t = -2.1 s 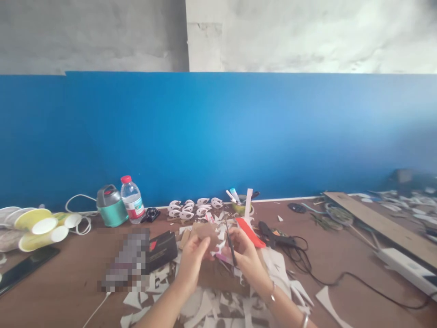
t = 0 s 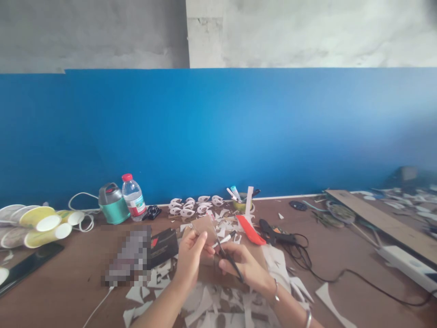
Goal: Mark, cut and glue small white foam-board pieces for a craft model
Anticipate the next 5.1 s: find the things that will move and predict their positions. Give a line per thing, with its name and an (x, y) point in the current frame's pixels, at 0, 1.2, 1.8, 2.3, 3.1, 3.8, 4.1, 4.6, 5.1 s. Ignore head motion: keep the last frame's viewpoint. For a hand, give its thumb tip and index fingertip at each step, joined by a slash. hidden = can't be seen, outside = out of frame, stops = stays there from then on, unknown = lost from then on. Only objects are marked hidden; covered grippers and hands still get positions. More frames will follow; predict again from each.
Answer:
small brown board piece: (204, 231) (203, 230) (204, 231) (204, 231) (205, 233) (206, 235) (208, 236) (210, 238) (213, 244)
left hand: (209, 231)/(207, 237) (208, 231)/(206, 237) (211, 233)/(208, 242) (211, 234)/(209, 241) (204, 230)/(201, 245) (208, 232)/(206, 240) (210, 234)/(208, 242) (213, 236)/(210, 247) (216, 237)/(212, 247)
right hand: (220, 263)/(213, 257) (215, 260)/(212, 262) (215, 259)/(211, 259) (214, 260)/(211, 259) (216, 261)/(214, 261) (216, 262)/(213, 263) (216, 261)/(212, 262) (217, 263)/(217, 266) (220, 265)/(218, 264)

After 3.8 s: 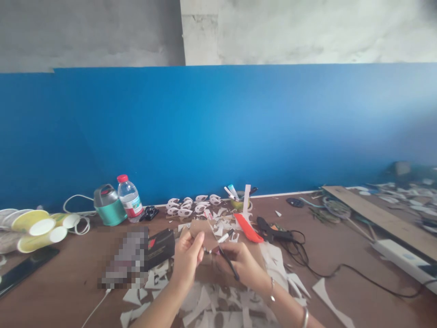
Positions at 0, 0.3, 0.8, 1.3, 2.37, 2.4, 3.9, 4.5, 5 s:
black-handled scissors: (223, 253) (224, 255) (226, 256) (227, 256) (232, 239) (232, 239) (227, 255) stops
small brown board piece: (203, 234) (205, 235) (207, 238) (210, 243) (206, 235) (206, 235) (204, 227) stops
left hand: (205, 232)/(203, 239) (208, 233)/(206, 241) (210, 235)/(207, 246) (213, 236)/(210, 246) (208, 233)/(205, 246) (208, 233)/(206, 247) stops
right hand: (214, 261)/(211, 262) (213, 260)/(210, 261) (215, 262)/(215, 265) (218, 264)/(216, 263) (224, 236)/(221, 244) (222, 238)/(222, 247) (217, 262)/(215, 260) stops

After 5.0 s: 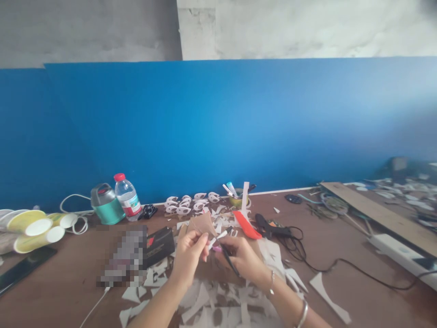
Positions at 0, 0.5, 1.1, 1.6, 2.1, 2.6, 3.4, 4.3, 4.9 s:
small brown board piece: (202, 226) (202, 228) (202, 229) (203, 231) (205, 233) (208, 239) (212, 243) stops
left hand: (208, 233)/(208, 245) (205, 228)/(203, 237) (207, 230)/(203, 241) (210, 233)/(207, 241) (211, 234)/(208, 245) (212, 237)/(209, 248) (218, 241)/(214, 255) (214, 240)/(211, 249) (215, 240)/(212, 250)
right hand: (216, 256)/(213, 259) (214, 258)/(213, 260) (213, 259)/(212, 260) (213, 258)/(213, 262) (212, 258)/(211, 261) (211, 257)/(213, 257) (219, 261)/(214, 244) (223, 260)/(220, 253) (219, 262)/(217, 256)

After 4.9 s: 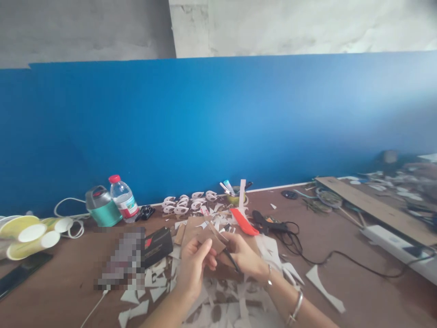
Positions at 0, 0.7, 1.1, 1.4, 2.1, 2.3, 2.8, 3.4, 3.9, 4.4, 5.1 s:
black-handled scissors: (225, 250) (224, 249) (223, 246) (223, 245) (220, 245) (223, 249) (226, 253) (226, 253) (224, 236) (222, 242) (219, 247)
small brown board piece: (211, 241) (210, 240) (209, 239) (208, 239) (197, 229) (210, 240) (212, 241) (213, 241) (205, 235) (197, 227) (196, 226)
left hand: (212, 238)/(210, 248) (213, 238)/(208, 248) (212, 238)/(208, 249) (212, 238)/(208, 248) (204, 231)/(202, 236) (212, 237)/(211, 240) (215, 239)/(215, 245) (215, 240)/(214, 246) (209, 233)/(208, 239) (202, 227)/(200, 239) (206, 231)/(205, 240)
right hand: (218, 260)/(215, 254) (216, 258)/(211, 255) (220, 258)/(217, 257) (221, 257)/(221, 258) (211, 256)/(215, 252) (214, 259)/(214, 254) (219, 260)/(215, 256) (216, 260)/(215, 257) (216, 241)/(220, 246) (214, 252)/(215, 252) (214, 259)/(213, 260)

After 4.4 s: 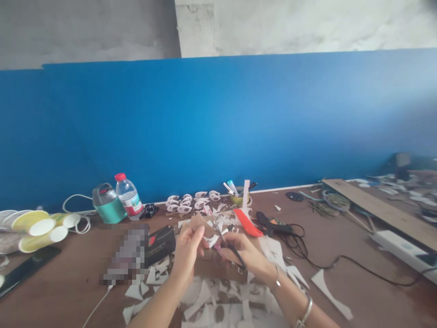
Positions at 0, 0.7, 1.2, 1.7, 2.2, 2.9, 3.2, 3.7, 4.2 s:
left hand: (205, 226)/(203, 238) (210, 230)/(208, 240) (211, 231)/(209, 238) (212, 231)/(210, 237) (212, 233)/(212, 239) (209, 229)/(207, 239) (209, 230)/(208, 239) (212, 233)/(210, 242) (214, 235)/(211, 244)
right hand: (217, 252)/(218, 252) (217, 259)/(216, 260) (216, 262)/(217, 263) (217, 260)/(216, 262) (217, 260)/(218, 264) (220, 260)/(218, 263) (219, 259)/(218, 263) (216, 259)/(212, 261) (214, 257)/(210, 261)

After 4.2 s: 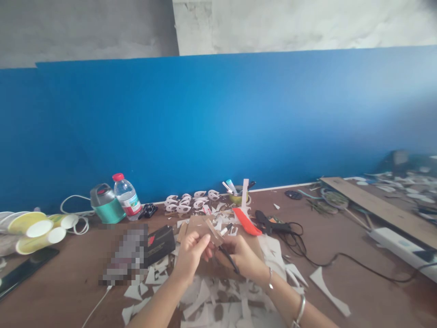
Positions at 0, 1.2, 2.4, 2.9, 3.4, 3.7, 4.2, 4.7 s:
black-handled scissors: (221, 247) (227, 248) (238, 235) (234, 233) (231, 231) stops
small white foam cutout: hidden hidden (212, 239) (212, 239) (212, 239) (211, 241) (217, 236) (212, 227)
left hand: (213, 235)/(211, 244) (212, 236)/(209, 248) (198, 239)/(208, 229) (196, 243)/(206, 231) (196, 245)/(206, 235) (197, 240)/(205, 235) (200, 241)/(214, 228) (203, 230)/(204, 236)
right hand: (213, 257)/(209, 260) (219, 254)/(219, 251) (235, 244)/(245, 241) (232, 241)/(238, 239) (241, 242)/(236, 242) (236, 235)/(230, 233) (222, 232)/(227, 246) (256, 224)/(248, 215)

